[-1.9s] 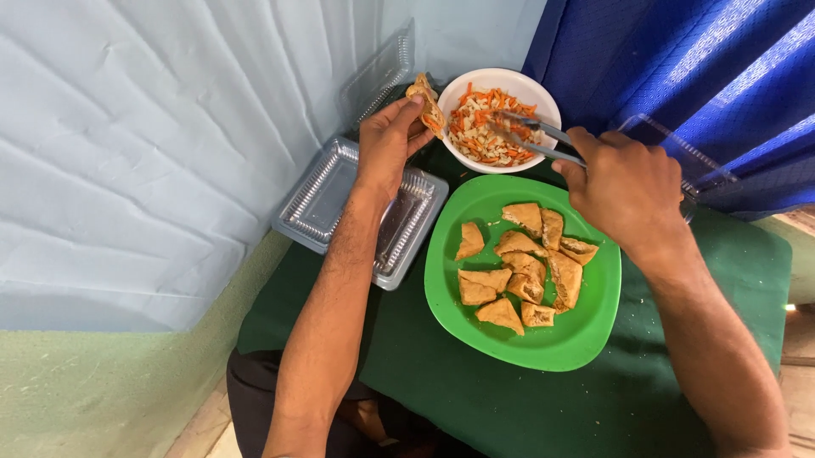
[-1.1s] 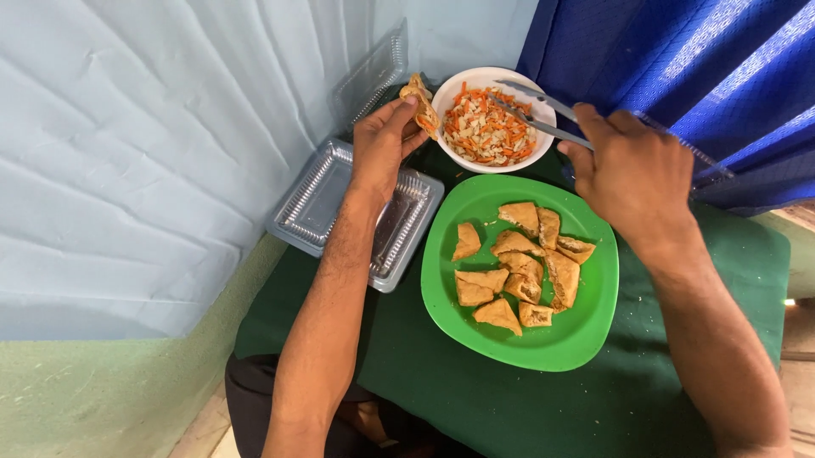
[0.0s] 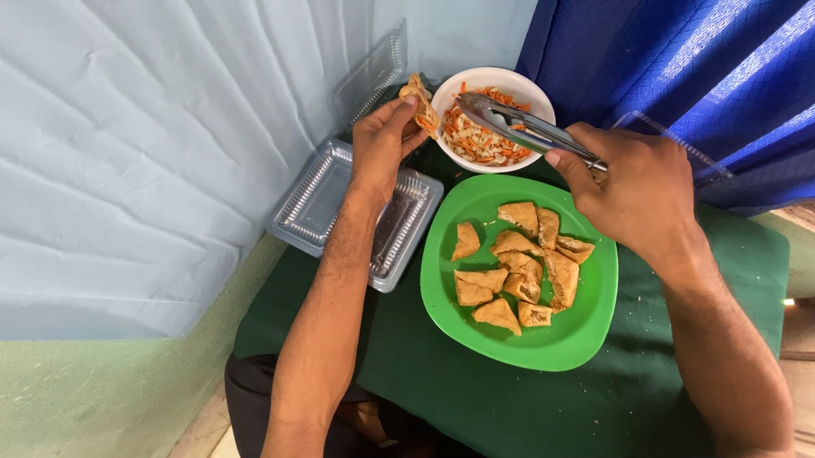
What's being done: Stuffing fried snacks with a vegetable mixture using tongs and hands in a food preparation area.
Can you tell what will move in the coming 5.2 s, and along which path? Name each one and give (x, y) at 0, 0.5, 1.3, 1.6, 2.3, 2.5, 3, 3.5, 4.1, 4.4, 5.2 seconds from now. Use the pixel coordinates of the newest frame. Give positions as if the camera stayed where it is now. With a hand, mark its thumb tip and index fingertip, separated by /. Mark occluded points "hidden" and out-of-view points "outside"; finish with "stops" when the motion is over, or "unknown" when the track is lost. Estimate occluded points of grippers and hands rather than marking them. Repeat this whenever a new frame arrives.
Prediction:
metal tongs: (530, 131) (499, 149) (548, 133) (539, 144) (541, 128) (524, 136) (508, 134) (544, 133) (524, 138) (523, 135) (504, 148)
right hand: (556, 152)/(573, 149) (525, 175)/(536, 146) (568, 159)/(599, 150) (556, 171)/(572, 139) (571, 150)/(589, 149) (553, 160)/(557, 139) (541, 164)/(555, 129) (564, 159)/(581, 132) (535, 166)/(554, 135) (537, 159)/(553, 134) (534, 172)/(543, 142)

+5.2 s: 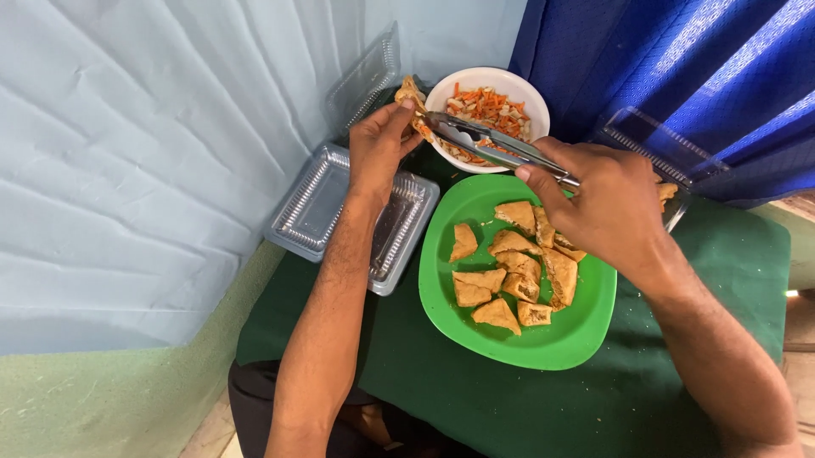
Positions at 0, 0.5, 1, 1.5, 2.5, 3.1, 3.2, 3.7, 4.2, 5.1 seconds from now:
metal tongs: (497, 148) (506, 139) (492, 151) (490, 151) (527, 141) (521, 143) (529, 134) (532, 130) (499, 148) (490, 156)
right hand: (527, 171)/(535, 140) (538, 163)/(543, 137) (517, 176)/(530, 142) (515, 178)/(526, 144) (550, 160)/(566, 146) (542, 163)/(552, 141) (549, 158)/(563, 132) (556, 153)/(577, 139) (525, 178)/(542, 145) (511, 184)/(525, 153)

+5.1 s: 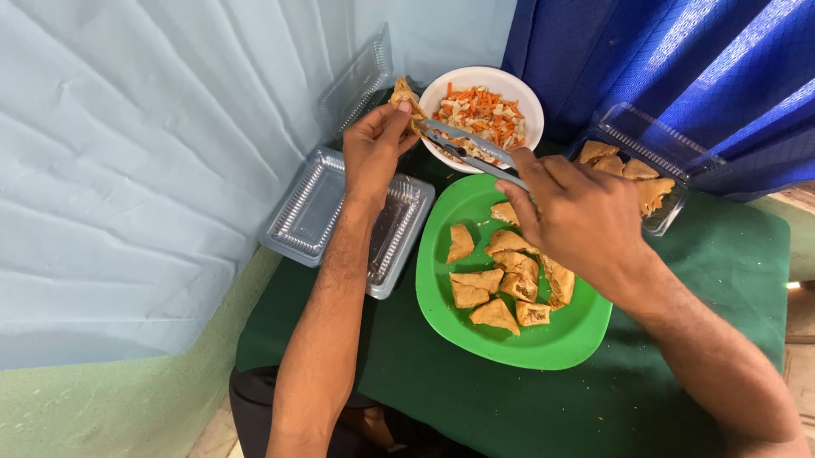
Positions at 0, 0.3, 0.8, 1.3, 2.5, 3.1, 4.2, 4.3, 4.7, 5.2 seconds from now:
metal tongs: (481, 154) (515, 133) (502, 146) (515, 131) (490, 148) (489, 149) (521, 131) (529, 126) (520, 134) (503, 141)
left hand: (407, 104)/(418, 110) (408, 107)/(418, 109) (410, 103)/(415, 109) (410, 103)/(416, 108) (408, 107)/(419, 113) (410, 106)/(420, 111) (397, 108)/(401, 105) (398, 109)/(402, 105) (391, 112)/(395, 95) (393, 109)/(396, 96)
right hand: (503, 181)/(516, 149) (537, 163)/(562, 134) (519, 167)/(532, 140) (544, 152)/(550, 132) (519, 172)/(527, 140) (518, 173)/(527, 141) (539, 155)/(548, 130) (549, 148)/(561, 124) (538, 156)/(549, 132) (524, 162)/(538, 138)

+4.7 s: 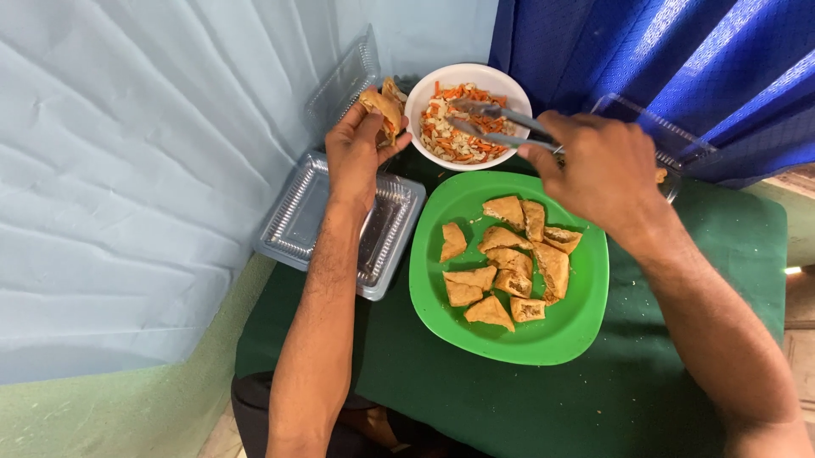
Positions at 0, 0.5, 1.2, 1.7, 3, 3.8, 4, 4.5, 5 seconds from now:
metal tongs: (507, 127) (491, 135) (484, 139) (475, 142) (498, 137) (495, 136) (495, 129) (472, 130) (497, 129)
left hand: (378, 112)/(382, 94) (380, 108)/(383, 95) (393, 110)/(395, 99) (395, 108)/(400, 110) (398, 121)/(392, 104) (395, 110)/(391, 96) (390, 109)/(393, 97) (386, 109)/(396, 105) (395, 117)/(397, 100)
right hand: (525, 149)/(536, 124) (513, 155)/(525, 130) (515, 157)/(516, 132) (503, 165)/(511, 132) (523, 156)/(530, 130) (518, 154)/(524, 130) (526, 147)/(533, 136) (508, 158)/(520, 121) (531, 149)/(537, 132)

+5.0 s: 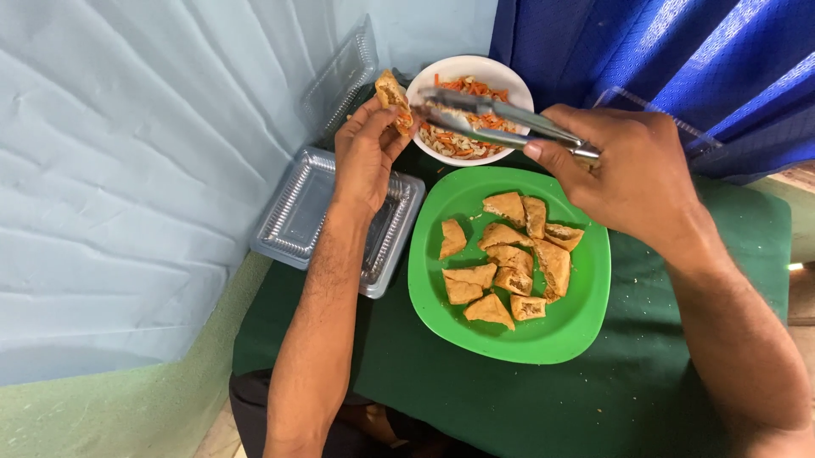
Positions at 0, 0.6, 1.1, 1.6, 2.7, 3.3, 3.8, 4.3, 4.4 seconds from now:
metal tongs: (500, 123) (497, 140) (517, 118) (527, 112) (513, 140) (523, 70) (565, 75) (585, 83) (578, 79)
fried tofu pocket: (395, 103) (395, 103) (398, 104) (430, 81) (387, 106) (389, 115) (391, 118) (400, 122) (400, 121)
left hand: (395, 110)/(398, 93) (397, 108)/(400, 95) (405, 108)/(402, 97) (446, 81)/(433, 66) (400, 104)/(387, 89) (400, 114)/(392, 100) (403, 120)/(393, 106) (414, 123)/(409, 111) (416, 124)/(407, 115)
right hand: (535, 144)/(541, 126) (532, 160)/(535, 143) (555, 136)/(565, 122) (554, 124)/(560, 133) (558, 162)/(551, 135) (588, 97)/(574, 85) (639, 104)/(620, 85) (682, 113)/(638, 101) (668, 106)/(628, 96)

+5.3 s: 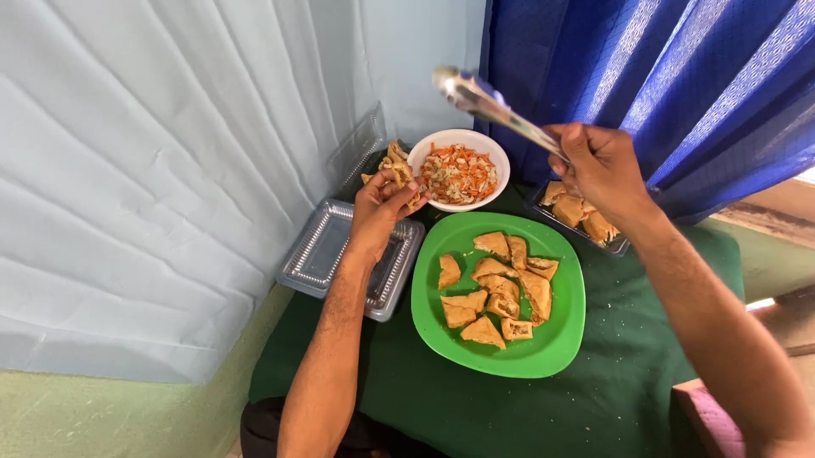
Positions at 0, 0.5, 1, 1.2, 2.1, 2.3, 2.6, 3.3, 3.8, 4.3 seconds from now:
metal tongs: (502, 113) (521, 148) (510, 118) (493, 122) (453, 93) (448, 91) (457, 103) (490, 166) (488, 155) (471, 176)
fried tofu pocket: (407, 188) (404, 180) (404, 175) (403, 176) (397, 177) (398, 175) (397, 176) (395, 163) (394, 170) (395, 173)
left hand: (415, 185)/(410, 172) (416, 181)/(413, 170) (414, 178)/(409, 164) (416, 177)/(411, 163) (406, 176)/(404, 166) (406, 176)/(404, 167) (403, 174)/(402, 165) (399, 160)/(394, 153) (400, 169)/(395, 161) (399, 170)/(395, 162)
right hand: (572, 120)/(542, 129) (553, 181)/(551, 156) (548, 148)/(549, 134) (530, 148)/(533, 136) (484, 119)/(481, 139) (481, 115)/(481, 136) (488, 125)/(488, 146) (497, 183)/(504, 163) (497, 170)/(503, 152) (496, 188)/(496, 169)

